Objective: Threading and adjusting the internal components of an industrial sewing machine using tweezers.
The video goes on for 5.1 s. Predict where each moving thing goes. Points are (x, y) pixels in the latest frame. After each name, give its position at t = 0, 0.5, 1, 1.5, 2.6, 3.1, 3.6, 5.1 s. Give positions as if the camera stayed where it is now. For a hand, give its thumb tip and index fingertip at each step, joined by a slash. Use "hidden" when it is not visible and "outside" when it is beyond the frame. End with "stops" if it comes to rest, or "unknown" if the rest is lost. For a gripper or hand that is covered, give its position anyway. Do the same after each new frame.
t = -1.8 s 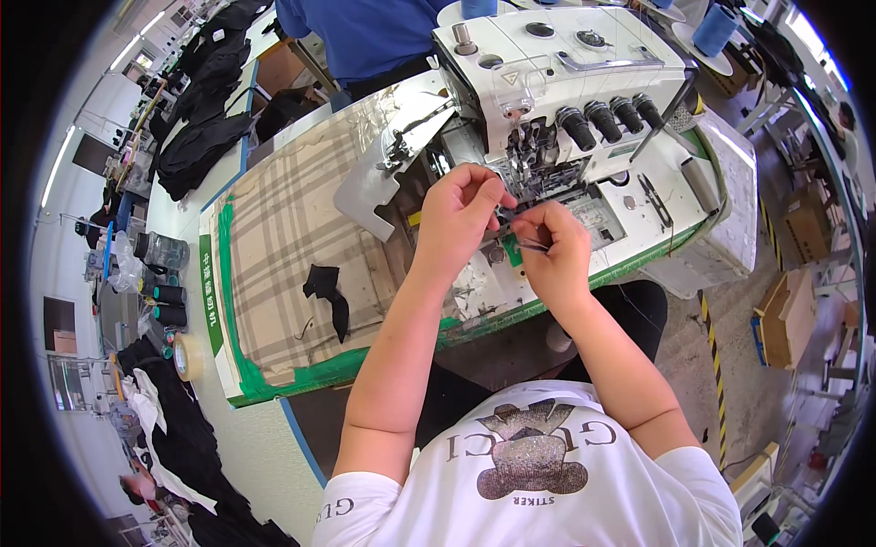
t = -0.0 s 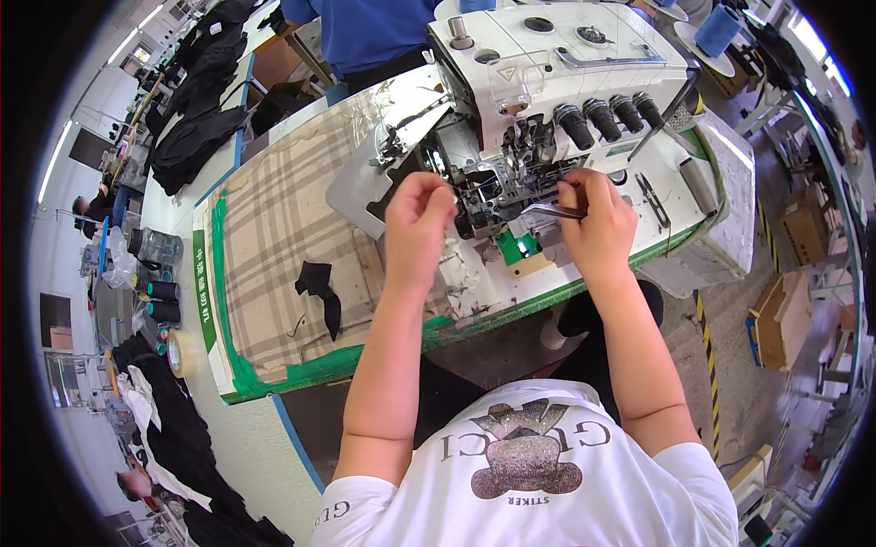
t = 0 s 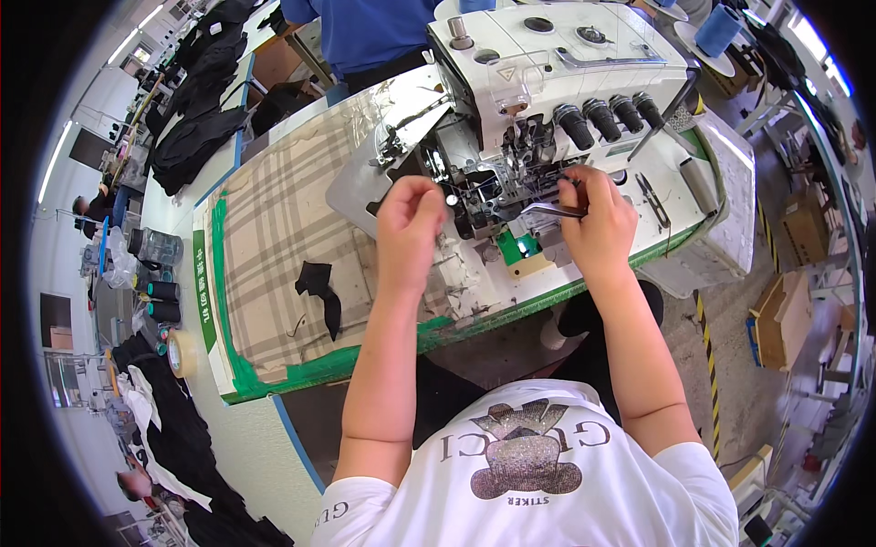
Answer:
metal tweezers: (554, 211) (546, 238) (558, 282) (559, 285) (577, 288) (605, 300) (576, 297) (569, 302)
thin blue sewing thread: (443, 191) hidden hidden hidden hidden hidden (614, 288) (614, 288)
left hand: (436, 190)/(439, 194) (372, 160)/(363, 159) (398, 104)/(400, 99) (482, 159)/(479, 142) (454, 142)/(454, 138) (364, 103)/(364, 103) (285, 210)/(288, 216) (382, 306)/(383, 310)
right hand: (561, 184)/(571, 181) (551, 205)/(552, 190) (558, 250)/(557, 242) (556, 256)/(555, 249) (574, 260)/(574, 254) (606, 274)/(609, 268) (590, 314)/(594, 285) (587, 312)/(589, 292)

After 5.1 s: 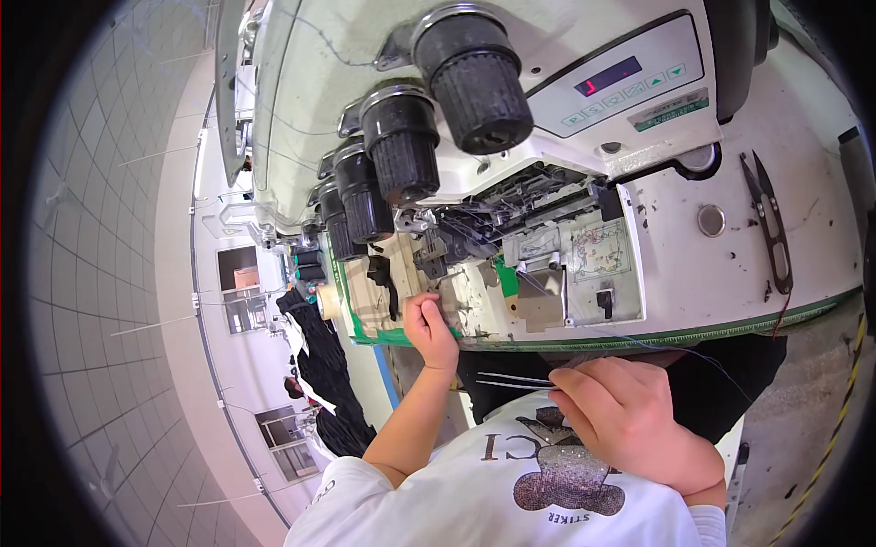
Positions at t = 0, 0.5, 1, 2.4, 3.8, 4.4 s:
metal tweezers: (527, 382) (503, 387) (520, 366) (561, 382) hidden hidden
hinged silver cloth plate: (352, 227) (352, 227) (352, 227) (352, 227) (352, 227) (389, 230)
left hand: (428, 300)/(436, 300) (427, 303)/(435, 301) (431, 300)/(438, 297) (424, 198)/(416, 198) (324, 192)/(334, 182) (315, 177)/(324, 169)
right hand: (563, 396)/(565, 378) (540, 397)/(541, 383) (544, 368)/(547, 360) (565, 395)/(569, 383) (394, 302)/(390, 293) (408, 291)/(412, 277)

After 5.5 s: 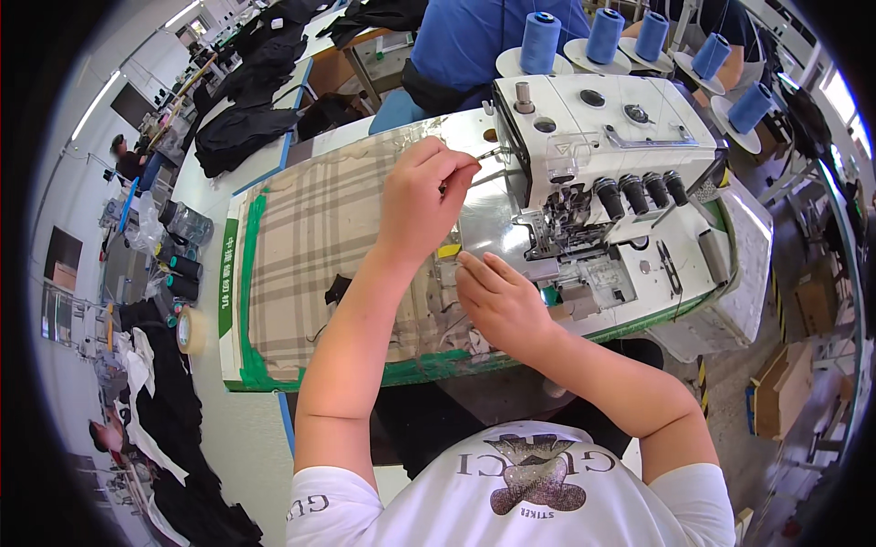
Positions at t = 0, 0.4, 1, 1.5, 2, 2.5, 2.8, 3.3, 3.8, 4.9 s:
metal tweezers: hidden hidden (547, 390) (594, 357) (594, 341) (577, 371) (581, 383) (551, 307) (527, 276) (488, 273)
hinged silver cloth plate: (493, 222) (499, 222) (505, 240) stops
metal presser foot arm: (485, 156) (485, 156) (485, 156) (485, 156) (485, 156) (485, 156) (484, 185) (519, 202) (518, 210) (502, 212)
left hand: (473, 170)/(469, 169) (447, 209)/(444, 208) (445, 237)/(445, 237) (399, 224)/(399, 213) (423, 305)/(418, 311) (440, 183)/(429, 158) (483, 192)/(479, 159) (503, 214)/(500, 169) (505, 224)/(501, 173) (485, 229)/(476, 195)
right hand: (474, 306)/(466, 285) (490, 312)/(480, 292) (565, 374)/(544, 346) (607, 359)/(596, 334) (593, 352)/(595, 329) (580, 384)/(586, 360) (579, 385)/(582, 361) (557, 305)/(557, 286) (540, 264)/(544, 254) (508, 257)/(510, 252)

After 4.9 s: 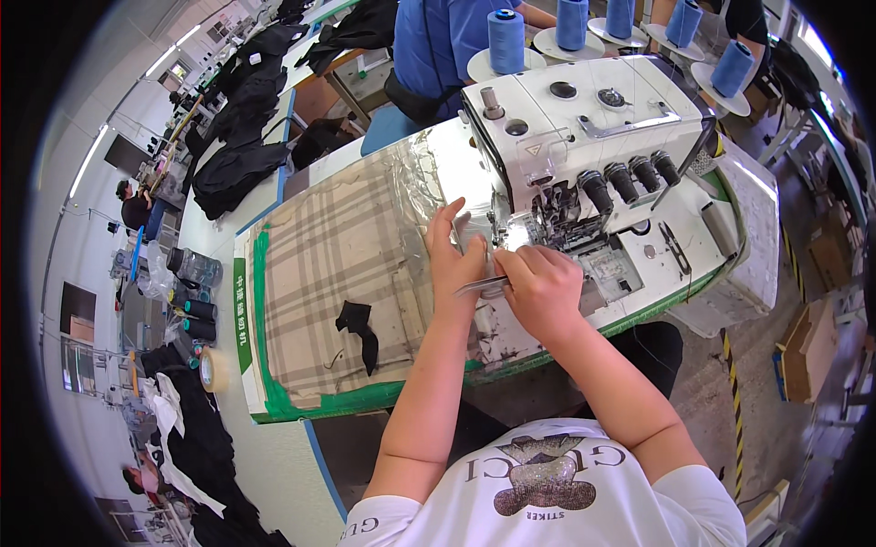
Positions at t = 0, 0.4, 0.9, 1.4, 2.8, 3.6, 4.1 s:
metal tweezers: (486, 283) (485, 284) (450, 316) (466, 322) (497, 355) (503, 360) (505, 359)
metal presser foot arm: (493, 219) (491, 214) (447, 195) (433, 176) stops
left hand: (480, 237)/(466, 205) (474, 230)/(481, 206) (425, 196)/(439, 193) (435, 187)/(427, 181) (402, 206)/(412, 212) (429, 185)/(431, 182) (432, 216)/(434, 219)
right hand: (505, 264)/(505, 259) (504, 263)/(503, 257) (467, 303)/(468, 299) (488, 319)/(486, 314) (514, 349)/(513, 344) (522, 356)/(519, 350) (526, 357)/(523, 351)

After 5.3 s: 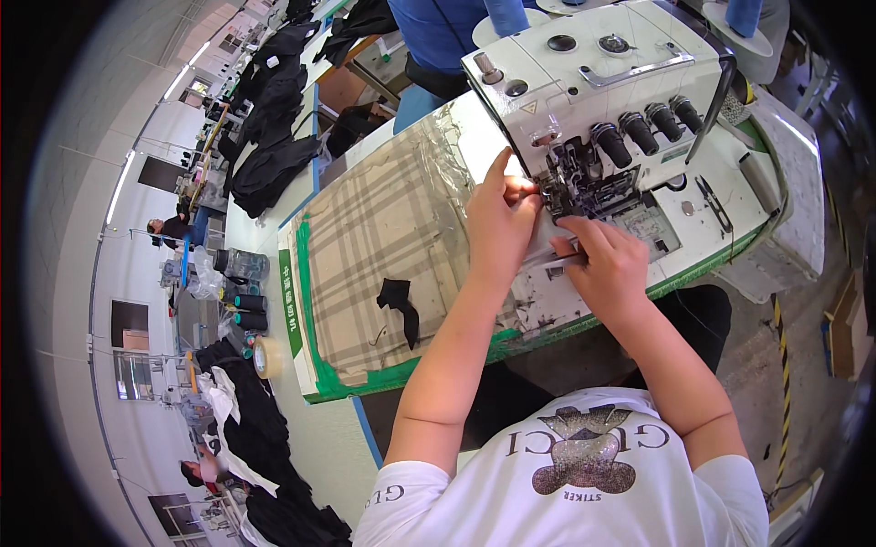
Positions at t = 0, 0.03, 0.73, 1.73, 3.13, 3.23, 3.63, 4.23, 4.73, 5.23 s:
metal tweezers: (561, 260) (558, 257) (550, 240) (558, 244) (665, 322) (685, 291) (629, 230) (660, 272) (629, 192) (616, 196)
hinged front looper cover with yellow label: (646, 230) (646, 230) (646, 230) (646, 230) (646, 230) (646, 230) (646, 230) (646, 230) (606, 196) (606, 198)
left hand: (530, 197)/(509, 152) (531, 199)/(508, 152) (535, 217)/(513, 165) (481, 125)/(484, 89) (450, 223)/(447, 221) (450, 241)/(447, 240) (578, 252)/(586, 241) (583, 268)/(596, 263) (598, 254)/(612, 249) (622, 285)/(632, 283)
right hand: (564, 244)/(568, 234) (562, 239)/(565, 229) (560, 219)/(566, 218) (559, 215)/(567, 219) (652, 307)/(649, 297) (669, 276)/(662, 268) (620, 234)/(607, 246) (648, 264)/(641, 264) (618, 195)/(619, 200) (636, 210)/(638, 201)

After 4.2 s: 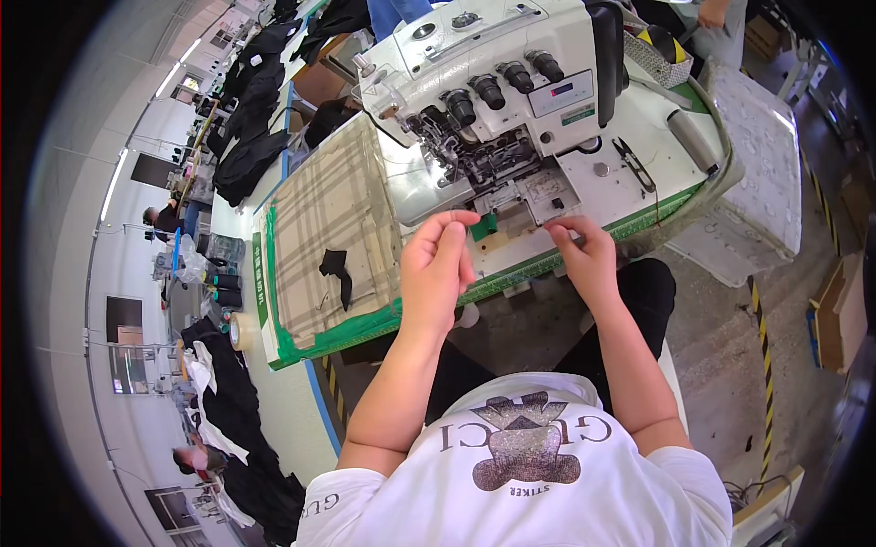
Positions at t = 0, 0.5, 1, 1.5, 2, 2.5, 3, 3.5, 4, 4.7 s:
metal tweezers: (572, 235) (528, 156) (506, 159) (486, 149) stops
hinged front looper cover with yellow label: (534, 196) (499, 159) (498, 160) (488, 165) stops
left hand: (456, 222)/(475, 218) (456, 205)/(478, 201) (501, 239)/(519, 239) (504, 251)/(524, 251) (507, 252)/(526, 252) stops
right hand: (556, 227)/(553, 228) (514, 159)/(520, 165) (526, 170)/(532, 162) (512, 164)/(515, 166) (516, 164)/(515, 165) (511, 165)/(515, 166) (518, 166)/(519, 168) (509, 163)/(509, 161) (506, 165)/(512, 168) (512, 166)/(513, 169)

